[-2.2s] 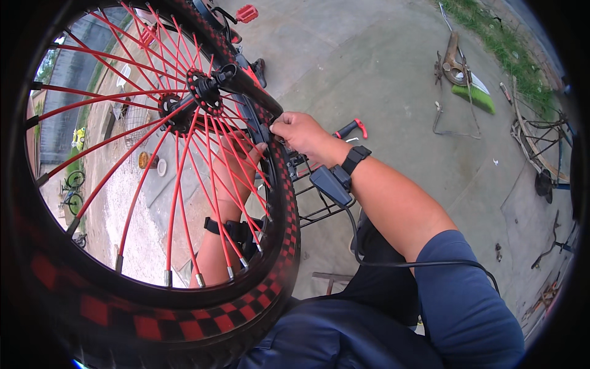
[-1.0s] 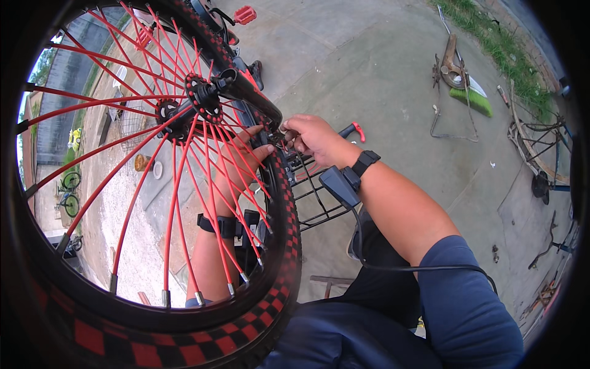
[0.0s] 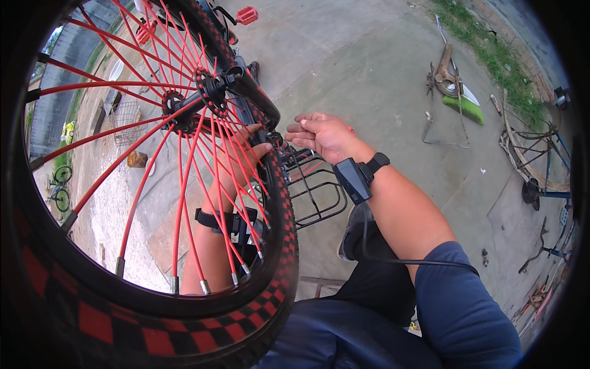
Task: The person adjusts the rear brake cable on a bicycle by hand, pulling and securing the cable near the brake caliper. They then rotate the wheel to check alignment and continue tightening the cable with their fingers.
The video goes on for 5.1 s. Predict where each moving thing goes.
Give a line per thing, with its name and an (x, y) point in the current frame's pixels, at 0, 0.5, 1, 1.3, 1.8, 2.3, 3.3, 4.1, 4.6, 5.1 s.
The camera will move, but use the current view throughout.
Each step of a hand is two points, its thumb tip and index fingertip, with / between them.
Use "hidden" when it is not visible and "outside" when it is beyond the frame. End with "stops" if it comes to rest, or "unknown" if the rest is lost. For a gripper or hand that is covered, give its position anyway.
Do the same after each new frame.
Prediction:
small metal nut: (313, 126) (280, 134) (277, 133) (276, 133) (273, 133) (273, 133) hidden hidden hidden hidden
right hand: (304, 119)/(297, 120) (283, 127)/(275, 128) (279, 132)/(274, 130) (278, 133)/(275, 130) (275, 133)/(271, 131) (275, 134)/(271, 131) (270, 125)/(277, 135) stops

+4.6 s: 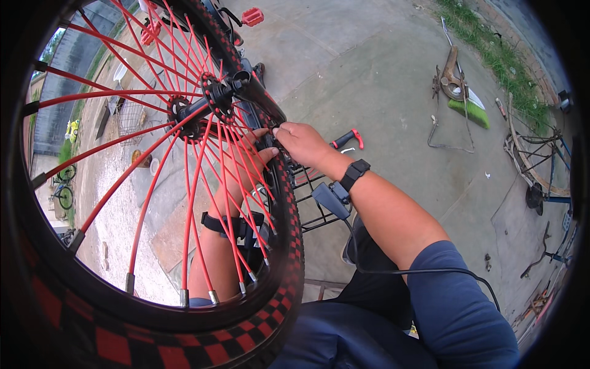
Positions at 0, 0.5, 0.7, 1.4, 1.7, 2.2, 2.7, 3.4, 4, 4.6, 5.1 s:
bicycle wheel with red spokes and checkered tire: (197, 108) (198, 109) (198, 109) (197, 109) (196, 110) (193, 110) (194, 110) (196, 110) (191, 117) stops
left hand: (273, 153)/(263, 132) (274, 152)/(264, 131) (274, 151)/(264, 130) (269, 150)/(262, 133) (268, 149)/(261, 132) (267, 150)/(259, 136) (267, 150)/(259, 135) (264, 150)/(262, 133) (265, 153)/(266, 142) (265, 155)/(260, 140) (260, 157)/(251, 145)
right hand: (275, 130)/(281, 138) (275, 128)/(281, 138) (274, 129)/(280, 141) (274, 129)/(278, 141) (274, 131)/(278, 141) (274, 128)/(277, 142) (272, 131)/(278, 143) (274, 141)/(275, 136) (274, 143)/(271, 139) (279, 139)/(275, 138) (280, 141)/(275, 138)

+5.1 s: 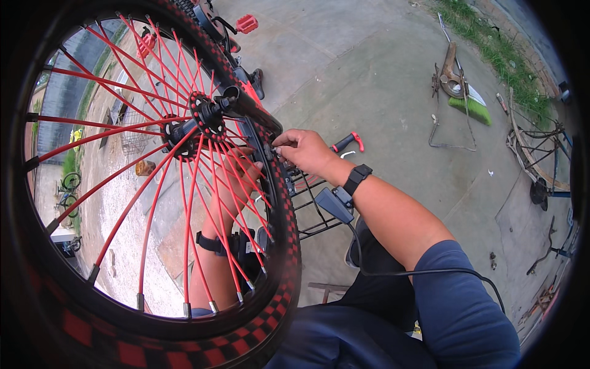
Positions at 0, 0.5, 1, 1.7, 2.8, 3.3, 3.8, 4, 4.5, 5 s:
left hand: (259, 165)/(250, 154) (259, 166)/(251, 161) (259, 164)/(253, 158) (259, 164)/(255, 154) (257, 163)/(260, 147) stops
right hand: (279, 149)/(274, 145) (279, 158)/(270, 141) (271, 160)/(269, 141) (277, 157)/(269, 141) (278, 147)/(267, 142) (277, 147)/(266, 144) (278, 144)/(280, 150) (275, 140)/(282, 149) stops

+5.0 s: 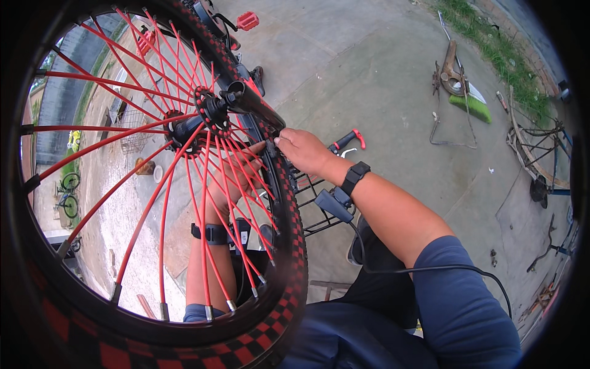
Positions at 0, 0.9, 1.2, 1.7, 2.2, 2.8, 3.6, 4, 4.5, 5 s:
bicycle wheel with red spokes and checkered tire: (193, 124) (197, 113) (197, 113) (225, 153) (197, 161) (183, 194) stops
left hand: (260, 161)/(263, 144) (237, 158)/(243, 151) (222, 166)/(227, 159) (197, 207)/(203, 197) (201, 211)/(207, 201) (199, 209)/(205, 198) (202, 206)/(207, 197) stops
right hand: (276, 139)/(282, 145) (291, 132)/(292, 150) (308, 140)/(305, 153) (327, 308)/(332, 223) (301, 270)/(315, 239) (343, 252)/(354, 223) (302, 334)/(295, 313) outside outside outside

